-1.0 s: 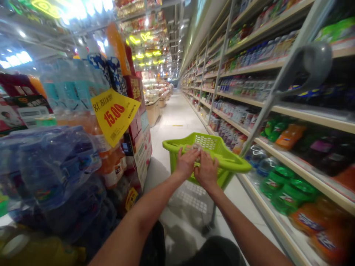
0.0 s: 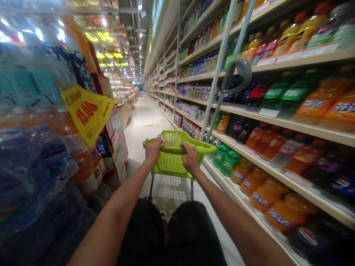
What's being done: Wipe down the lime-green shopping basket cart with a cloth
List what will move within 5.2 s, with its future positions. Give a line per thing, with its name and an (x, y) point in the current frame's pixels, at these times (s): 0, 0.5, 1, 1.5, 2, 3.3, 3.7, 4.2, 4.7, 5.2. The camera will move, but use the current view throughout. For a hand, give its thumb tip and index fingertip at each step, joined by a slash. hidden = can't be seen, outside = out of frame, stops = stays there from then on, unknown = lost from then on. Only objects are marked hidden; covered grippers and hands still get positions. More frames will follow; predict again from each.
lime-green shopping basket cart: (175, 152) (175, 154) (175, 157) (176, 157) (179, 157) (164, 156) (164, 156) (166, 155) (166, 155) (169, 156)
small whitish cloth: (161, 140) (165, 141) (152, 139) (163, 142) (168, 140) (172, 140) (170, 141) (187, 141) (191, 140) (192, 139)
left hand: (156, 146)/(163, 141) (161, 146)/(167, 142) (148, 147)/(155, 141) (164, 146)/(164, 141) (171, 148)/(169, 134) (153, 155)/(156, 144) (154, 159)/(159, 144) (155, 158)/(158, 144) (149, 154)/(152, 142) (154, 154)/(154, 144)
right hand: (184, 155)/(181, 143) (185, 155)/(181, 143) (187, 157)/(183, 146) (186, 157)/(185, 145) (163, 141)/(169, 132) (175, 153)/(169, 144) (174, 152)/(167, 147) (190, 152)/(184, 143) (192, 152)/(186, 143) (192, 149)/(188, 140)

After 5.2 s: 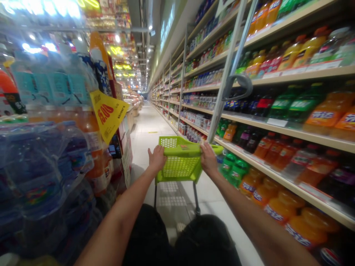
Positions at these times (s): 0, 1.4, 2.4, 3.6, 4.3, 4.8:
lime-green shopping basket cart: (180, 159) (169, 155) stops
small whitish cloth: (203, 143) (174, 145) (174, 146) (190, 147) (181, 148) (185, 152)
left hand: (165, 156)/(166, 147) (172, 154)/(167, 147) (167, 161)/(172, 150) (172, 165)/(177, 153) stops
right hand: (204, 153)/(200, 144) (177, 154)/(172, 146) (178, 157)/(171, 149) (190, 157)/(185, 152) (183, 156)/(177, 152) (187, 163)/(181, 158)

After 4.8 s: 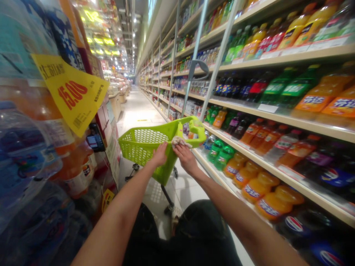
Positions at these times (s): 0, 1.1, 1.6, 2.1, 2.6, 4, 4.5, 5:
small whitish cloth: (177, 142) (178, 142) (169, 150) (185, 136) (168, 158) (175, 149) (171, 157) (171, 152)
left hand: (164, 156)/(169, 143) (165, 160)/(166, 159) (172, 157)/(172, 154) (166, 158)/(167, 156) (160, 170)/(161, 160) (160, 165)/(161, 154) (161, 164)/(162, 152) (165, 165)/(166, 153)
right hand: (180, 154)/(173, 149) (182, 150)/(176, 144) (172, 160)/(167, 150) (185, 149)/(179, 141) (172, 167)/(164, 163) (179, 159)/(172, 153) (176, 166)/(168, 161) (175, 162)/(168, 156)

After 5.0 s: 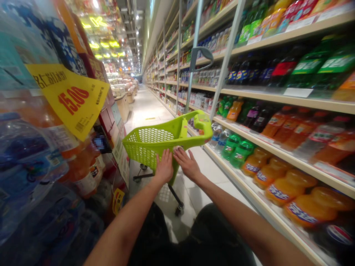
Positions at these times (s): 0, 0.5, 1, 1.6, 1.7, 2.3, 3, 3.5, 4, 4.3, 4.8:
small whitish cloth: (177, 151) (192, 135) (178, 151) (176, 154) (180, 144) (179, 144) (188, 131) (202, 128) (204, 128) (187, 143) (185, 138)
left hand: (170, 165)/(171, 152) (171, 163)/(173, 150) (167, 164)/(169, 151) (166, 166)/(167, 153) (166, 164)/(167, 151) (165, 166)/(167, 153) (166, 155)/(166, 140) (170, 156)/(170, 142) (169, 156)/(170, 143) (168, 157)/(170, 145) (159, 156)/(159, 143)
right hand: (181, 162)/(173, 156) (193, 147)/(186, 138) (184, 162)/(175, 156) (181, 165)/(173, 159) (184, 157)/(175, 150) (183, 158)/(174, 151) (191, 140)/(184, 132) (205, 137)/(200, 129) (204, 138)/(199, 130) (188, 153)/(182, 147) (187, 149)/(179, 141)

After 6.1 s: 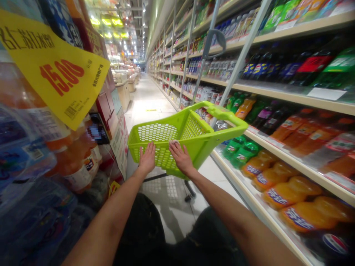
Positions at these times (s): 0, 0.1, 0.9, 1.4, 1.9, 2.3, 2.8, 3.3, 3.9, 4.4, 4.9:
small whitish cloth: (172, 144) (172, 149) (161, 156) (153, 154) (135, 150) (138, 144) (146, 147) (157, 154) (168, 152) (177, 151) (189, 150)
left hand: (151, 158)/(155, 145) (151, 158)/(155, 145) (143, 160)/(145, 146) (135, 166)/(139, 154) (125, 166)/(127, 153) (129, 158)/(130, 146) (135, 154)/(138, 142) (142, 153)/(145, 142) (152, 153)/(157, 141) (160, 153)/(164, 141) (167, 153)/(172, 140)
right hand: (176, 154)/(168, 147) (175, 159)/(167, 153) (163, 165)/(156, 160) (155, 163)/(149, 158) (137, 160)/(131, 155) (141, 154)/(134, 149) (150, 156)/(142, 152) (160, 161)/(154, 156) (171, 160)/(163, 154) (181, 161)/(174, 154) (192, 160)/(185, 153)

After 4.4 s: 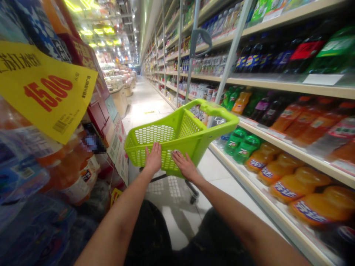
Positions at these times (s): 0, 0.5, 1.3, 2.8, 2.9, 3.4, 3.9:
small whitish cloth: (175, 154) (186, 152) (196, 144) (227, 122) (216, 123) (201, 127) (212, 127)
left hand: (157, 158)/(161, 145) (164, 157)/(168, 144) (178, 152)/(181, 138) (190, 151)/(190, 135) (181, 154)/(180, 139) (164, 159)/(162, 144) (165, 164)/(164, 147)
right hand: (179, 163)/(171, 157) (190, 162)/(183, 155) (200, 155)/(192, 148) (226, 135)/(220, 122) (214, 137)/(207, 126) (204, 134)/(198, 127) (218, 135)/(211, 127)

